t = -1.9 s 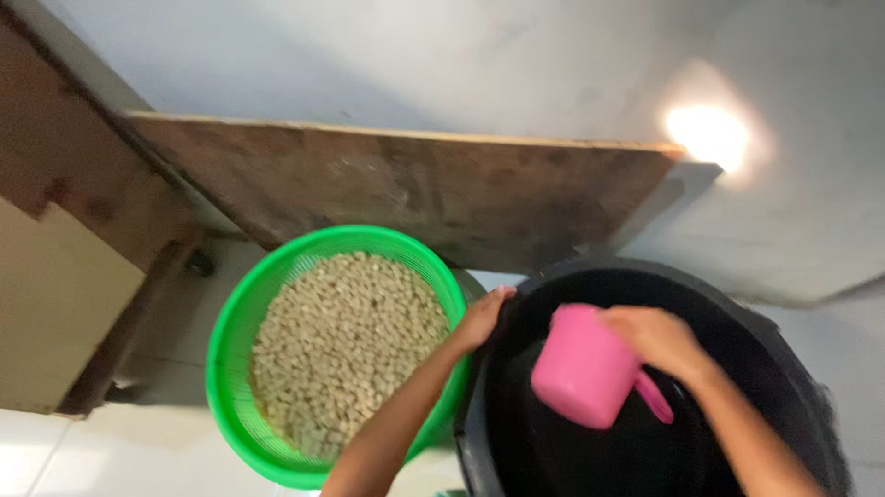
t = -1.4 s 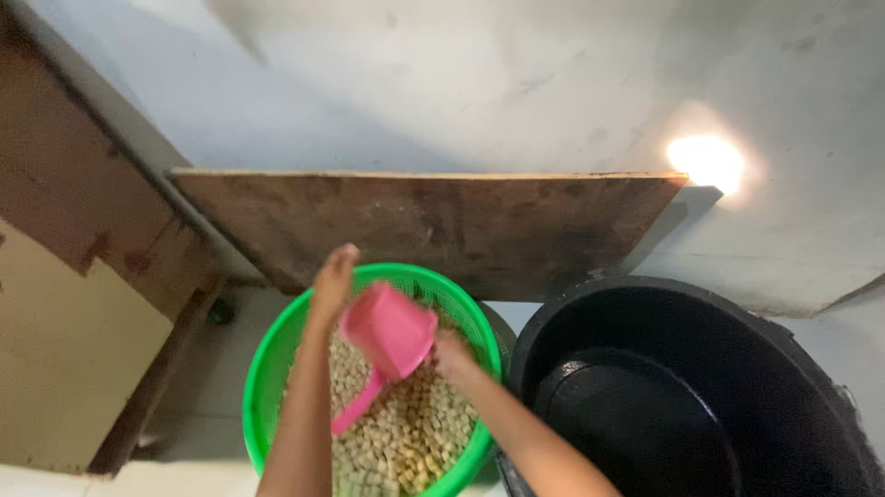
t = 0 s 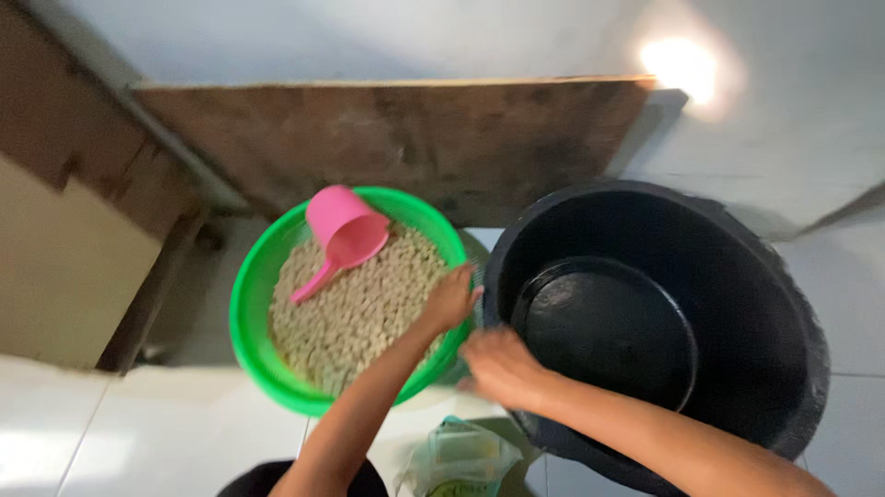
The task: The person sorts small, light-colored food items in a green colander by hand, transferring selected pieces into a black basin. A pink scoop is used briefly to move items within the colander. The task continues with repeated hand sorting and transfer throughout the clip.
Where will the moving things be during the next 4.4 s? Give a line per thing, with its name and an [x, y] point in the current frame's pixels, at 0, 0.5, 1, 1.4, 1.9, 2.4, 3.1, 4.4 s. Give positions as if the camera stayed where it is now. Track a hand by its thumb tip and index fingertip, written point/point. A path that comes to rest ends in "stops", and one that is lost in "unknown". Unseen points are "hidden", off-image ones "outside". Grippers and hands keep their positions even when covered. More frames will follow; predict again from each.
green colander of food pieces: [351, 300] [351, 300] [351, 300] [347, 298] [366, 346] [373, 366] [372, 302] [372, 302]
large black basin: [650, 331] [650, 331] [650, 331] [650, 331] [662, 326] [674, 365] [663, 345] [664, 326]
teal container with plastic oil pouch: [463, 461] [408, 463] [257, 443] [209, 437] stops
left hand: [483, 290]/[476, 264] [477, 326]/[483, 320] [452, 328]/[435, 314] [448, 362]/[443, 331] [450, 450]/[454, 411] [479, 439]/[451, 427] [455, 377]/[439, 353] [383, 331]/[371, 327]
right hand: [467, 393]/[474, 357] [430, 471]/[436, 434] [285, 473]/[285, 433] [463, 450]/[463, 452] [510, 318]/[512, 308] [522, 330]/[527, 329] [497, 267]/[513, 282] [414, 339]/[419, 314]

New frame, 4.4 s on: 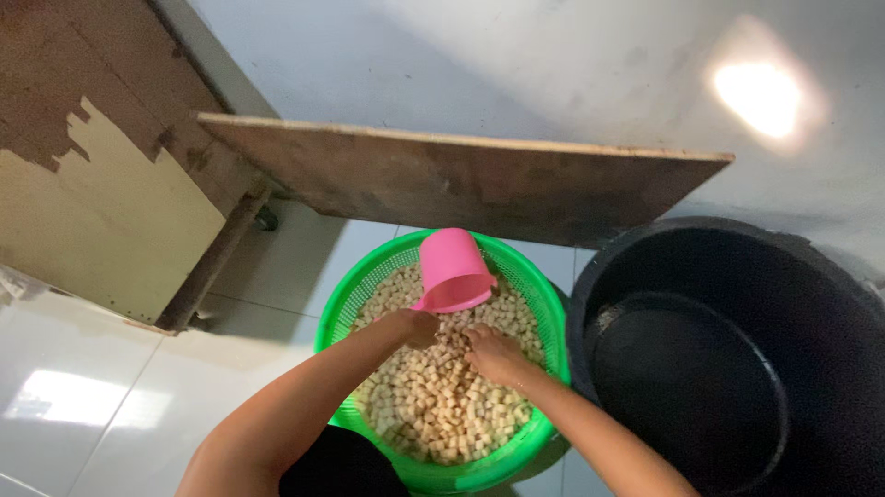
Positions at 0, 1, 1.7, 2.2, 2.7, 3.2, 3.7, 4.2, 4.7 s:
left hand: [433, 345]/[419, 340] [423, 359]/[423, 343] [433, 333]/[442, 325] [424, 326]/[439, 315] [434, 345]/[437, 315] [443, 346]/[452, 314] [453, 323]/[449, 316] [457, 324]/[452, 324] [456, 315]/[447, 321]
right hand: [470, 358]/[473, 331] [449, 363]/[456, 324] [439, 347]/[448, 315] [448, 336]/[451, 314] [446, 328]/[463, 302] [452, 348]/[463, 311] [460, 321]/[463, 316] [462, 337]/[464, 327] [460, 337]/[466, 328]

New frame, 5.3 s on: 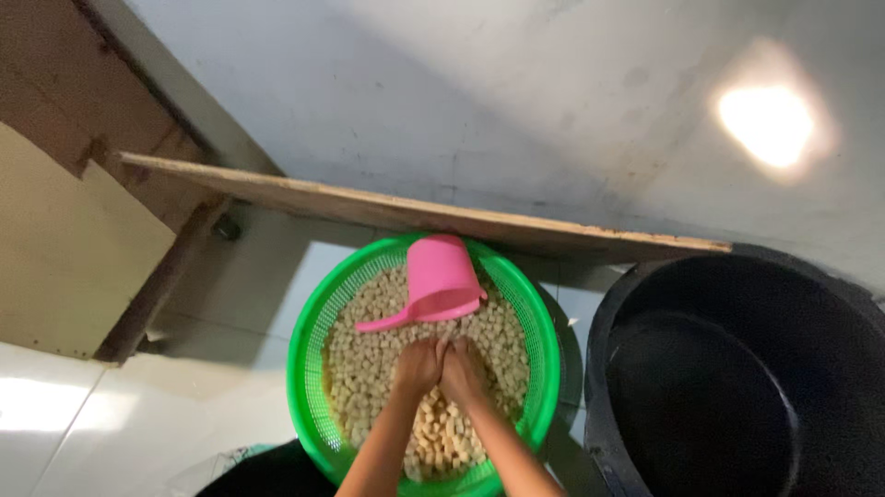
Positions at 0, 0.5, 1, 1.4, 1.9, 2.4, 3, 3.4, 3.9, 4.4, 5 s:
handful of pale food cubes: hidden hidden hidden hidden hidden hidden hidden [468, 360] [466, 372] [465, 377] [561, 364]
left hand: [445, 341]/[438, 348] [455, 350]/[441, 356] [444, 364]/[436, 363] [440, 368]/[431, 354] [431, 354]/[429, 342] [449, 361]/[442, 344] [461, 363]/[449, 341] [478, 369]/[448, 358] [472, 382]/[453, 368] [479, 387]/[446, 370] [601, 411]/[547, 365]
right hand: [442, 363]/[446, 352] [443, 383]/[445, 368] [452, 372]/[457, 370] [442, 352]/[448, 349] [441, 352]/[453, 341] [455, 359]/[457, 339] [465, 355]/[462, 345] [474, 388]/[477, 374] [472, 393]/[470, 371] [474, 392]/[462, 362] [586, 389]/[582, 359]

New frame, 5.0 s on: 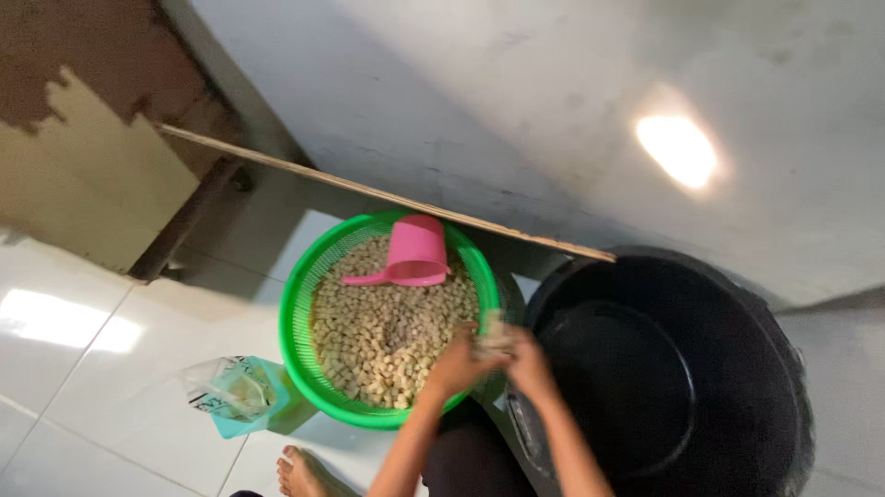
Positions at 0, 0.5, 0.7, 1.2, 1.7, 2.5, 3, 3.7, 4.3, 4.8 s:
pink plastic scoop: [415, 253] [415, 253] [415, 253] [411, 276] [604, 345] [663, 363] hidden hidden hidden hidden
handful of pale food cubes: [494, 340] [613, 398] [592, 373] [592, 373] [592, 373] [592, 373] hidden hidden hidden hidden
left hand: [502, 364]/[471, 328] [473, 353]/[461, 334] [400, 341]/[382, 326] [373, 332]/[363, 325] [489, 357]/[491, 338] [390, 338]/[388, 326] [338, 294]/[322, 277] [345, 291]/[328, 286] [346, 291]/[330, 280] [360, 291]/[332, 269]
right hand: [504, 355]/[504, 331] [546, 358]/[551, 337] [437, 331]/[444, 302] [435, 280]/[445, 293] [605, 372]/[595, 373] [506, 334]/[508, 319] [349, 276]/[337, 258] [336, 279]/[347, 269] [344, 283]/[344, 265] [340, 277]/[345, 255]

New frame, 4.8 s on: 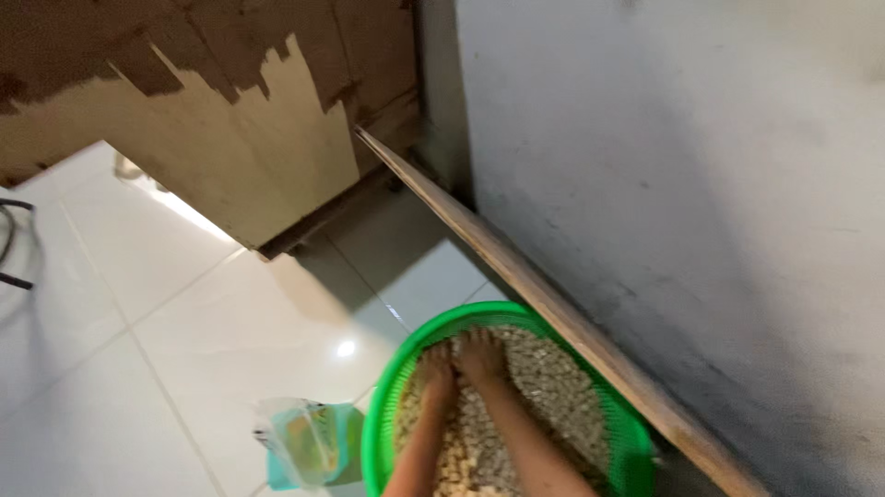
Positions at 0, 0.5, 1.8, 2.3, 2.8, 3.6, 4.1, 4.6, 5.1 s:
handful of pale food cubes: hidden hidden hidden hidden [464, 376] [472, 383] [469, 383] [471, 391] [478, 401]
left hand: [465, 375]/[445, 336] [452, 365]/[441, 350] [461, 390]/[452, 356] [459, 400]/[448, 380] [478, 410]/[458, 365] [470, 407]/[461, 363] [483, 416]/[459, 367] [476, 423]/[463, 370] [486, 431]/[465, 389]
right hand: [452, 355]/[467, 329] [470, 361]/[465, 343] [462, 389]/[469, 355] [466, 386]/[477, 379] [457, 395]/[480, 381] [468, 403]/[479, 368] [469, 404]/[482, 398] [466, 410]/[476, 371] [465, 415]/[486, 380]

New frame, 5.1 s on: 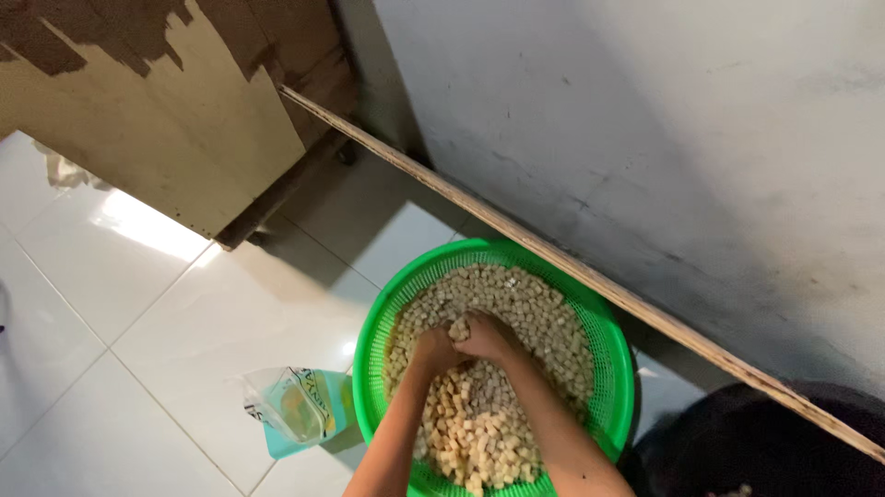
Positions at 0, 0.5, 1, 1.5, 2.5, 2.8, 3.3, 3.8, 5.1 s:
handful of pale food cubes: [459, 330] [469, 352] outside outside hidden hidden hidden hidden hidden
left hand: [473, 357]/[448, 324] [467, 370]/[458, 331] outside/[731, 458] [556, 346]/[546, 324] [484, 297]/[481, 272] [490, 282]/[484, 268] [487, 262]/[482, 252] [500, 252]/[474, 258] [495, 259]/[470, 284]
right hand: [449, 344]/[464, 310] [466, 373]/[473, 330] [753, 496]/[764, 469] [592, 393]/[600, 369] [503, 288]/[513, 267] [493, 275]/[492, 266] [488, 274]/[493, 262] [491, 280]/[490, 258] [484, 299]/[496, 285]

